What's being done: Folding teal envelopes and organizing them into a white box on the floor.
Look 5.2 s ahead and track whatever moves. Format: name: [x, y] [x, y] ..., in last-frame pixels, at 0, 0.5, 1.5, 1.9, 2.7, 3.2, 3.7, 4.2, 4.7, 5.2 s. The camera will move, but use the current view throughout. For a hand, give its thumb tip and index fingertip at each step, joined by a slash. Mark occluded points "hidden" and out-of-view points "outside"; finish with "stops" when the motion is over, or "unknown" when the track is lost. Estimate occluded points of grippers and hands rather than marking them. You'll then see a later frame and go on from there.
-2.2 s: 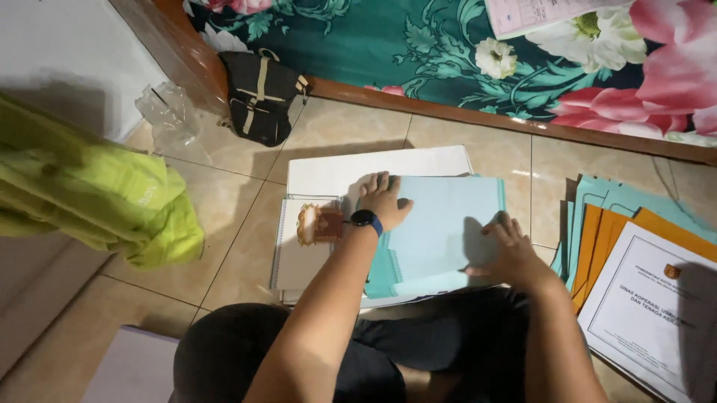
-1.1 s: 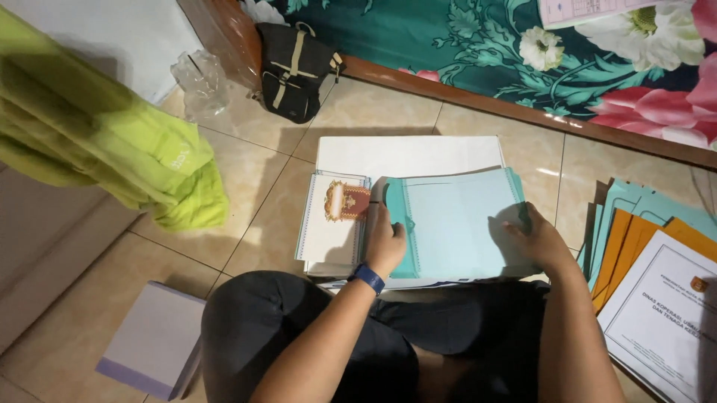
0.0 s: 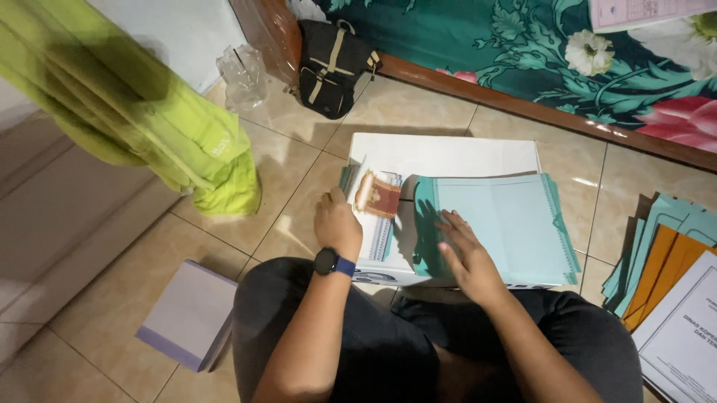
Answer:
teal envelope with ornate cream front: [363, 201] [438, 205] [486, 209] [487, 227] [495, 225] [495, 225] [495, 225] [495, 225] [495, 225] hidden
teal envelope with ornate cream front: hidden [363, 215] [363, 215] [363, 215] [363, 215] [367, 205] [368, 206] [373, 203] [425, 202] [489, 219]
left hand: [351, 208]/[341, 201] [447, 229]/[443, 218] [434, 205]/[425, 217] [457, 242]/[451, 221] [458, 214]/[435, 191] [396, 230]/[363, 203] [396, 241]/[360, 211] [366, 219]/[367, 211] [411, 211]/[390, 185] [439, 220]/[432, 231]
right hand: [440, 244]/[433, 225] [446, 247]/[456, 207] [542, 224]/[559, 207] [548, 242]/[568, 226] [470, 214]/[483, 193] [478, 222]/[485, 204] [466, 233]/[467, 215] [464, 231]/[462, 217] [437, 241]/[478, 197] [550, 235]/[556, 220]

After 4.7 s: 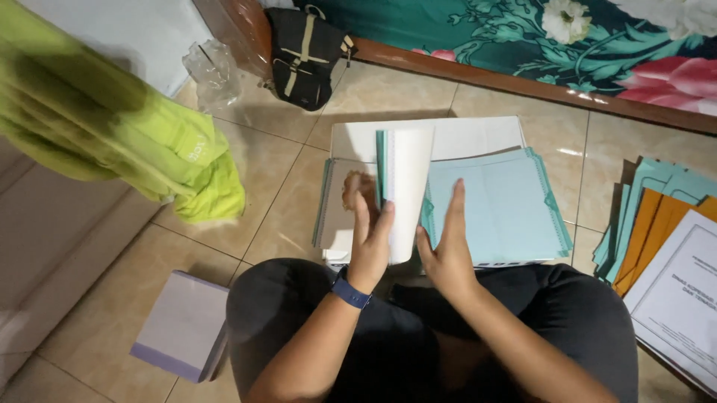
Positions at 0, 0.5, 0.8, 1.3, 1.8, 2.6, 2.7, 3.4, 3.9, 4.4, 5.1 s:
teal envelope with ornate cream front: [403, 190] [473, 201] [470, 212] [474, 212] [474, 212] [474, 212] [474, 212] [474, 212] [474, 212] [474, 212] hidden
teal envelope with ornate cream front: [342, 207] [342, 207] [342, 207] [342, 207] [342, 207] [350, 198] [350, 198] [385, 195] [432, 236] [438, 196] [457, 193]
left hand: [392, 201]/[369, 175] [423, 206]/[417, 218] [411, 225]/[420, 195] [446, 228]/[444, 198] [441, 202]/[420, 181] [375, 215]/[346, 194] [377, 221]/[343, 198] [358, 205]/[365, 187] [353, 201]/[340, 177] [399, 203]/[394, 196] [407, 202]/[398, 189]
right hand: [421, 228]/[460, 180] [535, 211]/[541, 195] [528, 224]/[551, 204] [475, 227]/[477, 201] [459, 205]/[469, 181] [463, 212]/[476, 188] [461, 212]/[475, 188] [406, 243]/[404, 205] [502, 212]/[473, 206] [513, 201]/[517, 183] [523, 198]/[519, 187]

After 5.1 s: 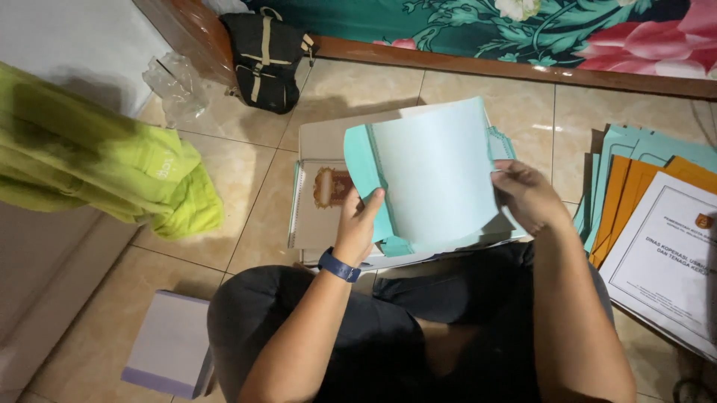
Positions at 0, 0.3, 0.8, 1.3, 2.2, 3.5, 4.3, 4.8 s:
teal envelope with ornate cream front: [428, 177] [445, 196] [437, 202] [437, 202] [437, 202] [437, 202] [437, 202] hidden
teal envelope with ornate cream front: [320, 205] [320, 205] [320, 205] [320, 205] [316, 205] [295, 193] [361, 180] [458, 185]
left hand: [381, 191]/[373, 178] [387, 204]/[368, 171] [425, 209]/[407, 193] [410, 190]/[390, 168] [351, 218]/[309, 197] [289, 208]/[287, 181] [352, 195]/[371, 197] [403, 198]/[393, 173]
right hand: [494, 176]/[489, 166] [518, 181]/[526, 175] [462, 208]/[461, 198] [436, 198]/[447, 173] [430, 188]/[444, 164] [417, 211]/[405, 191] [379, 217]/[394, 179] [529, 194]/[545, 177]

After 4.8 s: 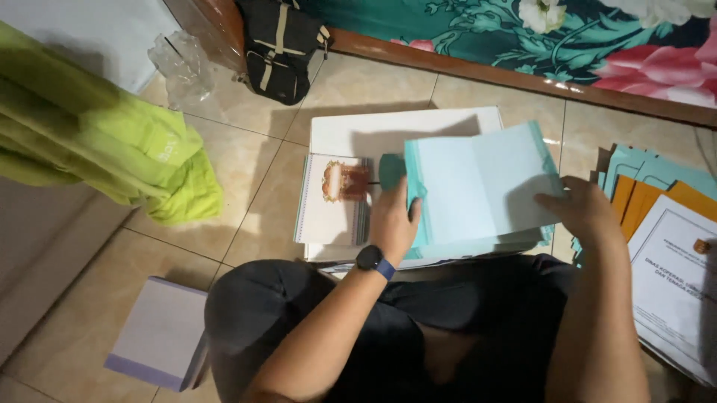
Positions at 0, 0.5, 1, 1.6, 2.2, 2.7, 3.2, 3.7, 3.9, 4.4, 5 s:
teal envelope with ornate cream front: [479, 188] [467, 200] [467, 200] [467, 200] [467, 200] [467, 200] [467, 200] hidden hidden hidden hidden
teal envelope with ornate cream front: [334, 199] [334, 199] [334, 199] [331, 193] [395, 191] [398, 194] [441, 174] [469, 202] [462, 203] stops
left hand: [416, 200]/[407, 174] [436, 223]/[432, 197] [411, 216]/[416, 200] [364, 213]/[329, 192] [355, 179]/[343, 158] [357, 198]/[349, 169] [394, 193]/[385, 178] [425, 231]/[434, 201] [423, 229]/[430, 200] [445, 191]/[427, 166] [417, 207]/[410, 194]
right hand: [542, 202]/[558, 186] [478, 201]/[470, 177] [450, 197]/[458, 172] [452, 198]/[461, 171] [389, 246]/[382, 215] [419, 223]/[428, 196] [437, 213]/[447, 192] [523, 215]/[558, 170] [503, 209]/[506, 179] [454, 208]/[463, 179] [449, 197]/[467, 174]

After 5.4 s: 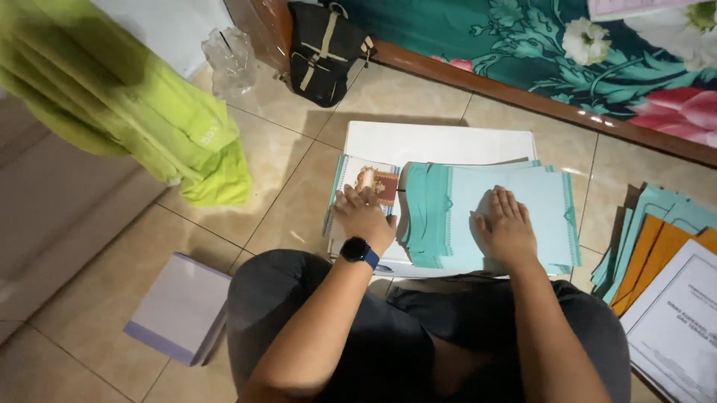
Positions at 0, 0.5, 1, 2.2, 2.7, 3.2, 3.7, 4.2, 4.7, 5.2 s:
teal envelope with ornate cream front: [367, 193] [367, 192] [367, 196] [505, 206] [499, 209] [499, 209] [499, 209] [499, 209] [499, 209] hidden
teal envelope with ornate cream front: hidden hidden hidden [364, 201] [364, 201] [364, 201] [372, 192] [366, 178] [418, 191] [500, 198]
left hand: [394, 218]/[366, 191] [388, 216]/[358, 189] [376, 200]/[374, 197] [441, 203]/[436, 162] [461, 226]/[448, 198] [459, 197]/[445, 169] [400, 220]/[367, 192] [357, 198]/[355, 172] [407, 197]/[413, 198] [441, 190]/[420, 164]
right hand: [476, 214]/[494, 193] [475, 220]/[481, 197] [474, 221]/[479, 198] [567, 229]/[581, 213] [499, 214]/[502, 189] [485, 198]/[494, 177] [492, 205]/[496, 191] [449, 225]/[441, 215] [416, 232]/[435, 200] [578, 230]/[577, 222]

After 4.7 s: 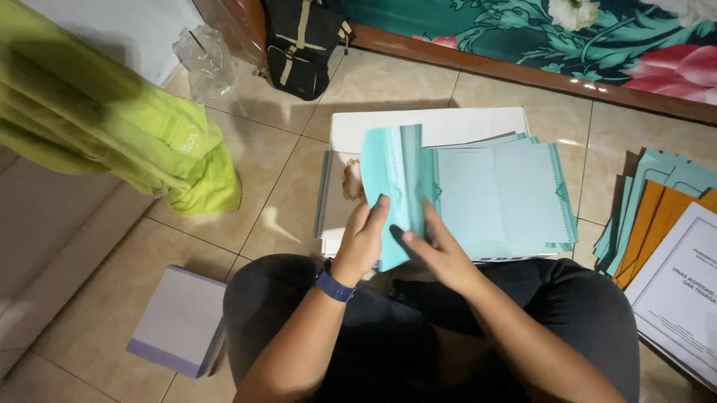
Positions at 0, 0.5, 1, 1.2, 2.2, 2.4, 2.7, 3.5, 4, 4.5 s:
teal envelope with ornate cream front: [394, 193] [484, 189] [471, 205] [471, 205] [471, 205] [471, 205] [471, 205] [471, 205] hidden hidden
teal envelope with ornate cream front: [342, 196] [342, 196] [342, 196] [342, 196] [345, 204] [341, 201] [340, 198] [331, 176] [480, 186] [472, 204]
left hand: [387, 197]/[395, 197] [425, 185]/[402, 159] [450, 219]/[448, 192] [451, 222]/[451, 196] [348, 209]/[346, 196] [345, 208]/[342, 201] [356, 199]/[344, 199] [357, 183]/[330, 165] [416, 187]/[398, 168] [443, 215]/[438, 188]
right hand: [400, 232]/[418, 196] [567, 214]/[567, 206] [484, 203]/[483, 177] [465, 187]/[469, 161] [441, 215]/[442, 204] [376, 226]/[391, 210] [362, 231]/[376, 203] [350, 245]/[353, 194] [562, 205]/[567, 190] [482, 217]/[487, 192]

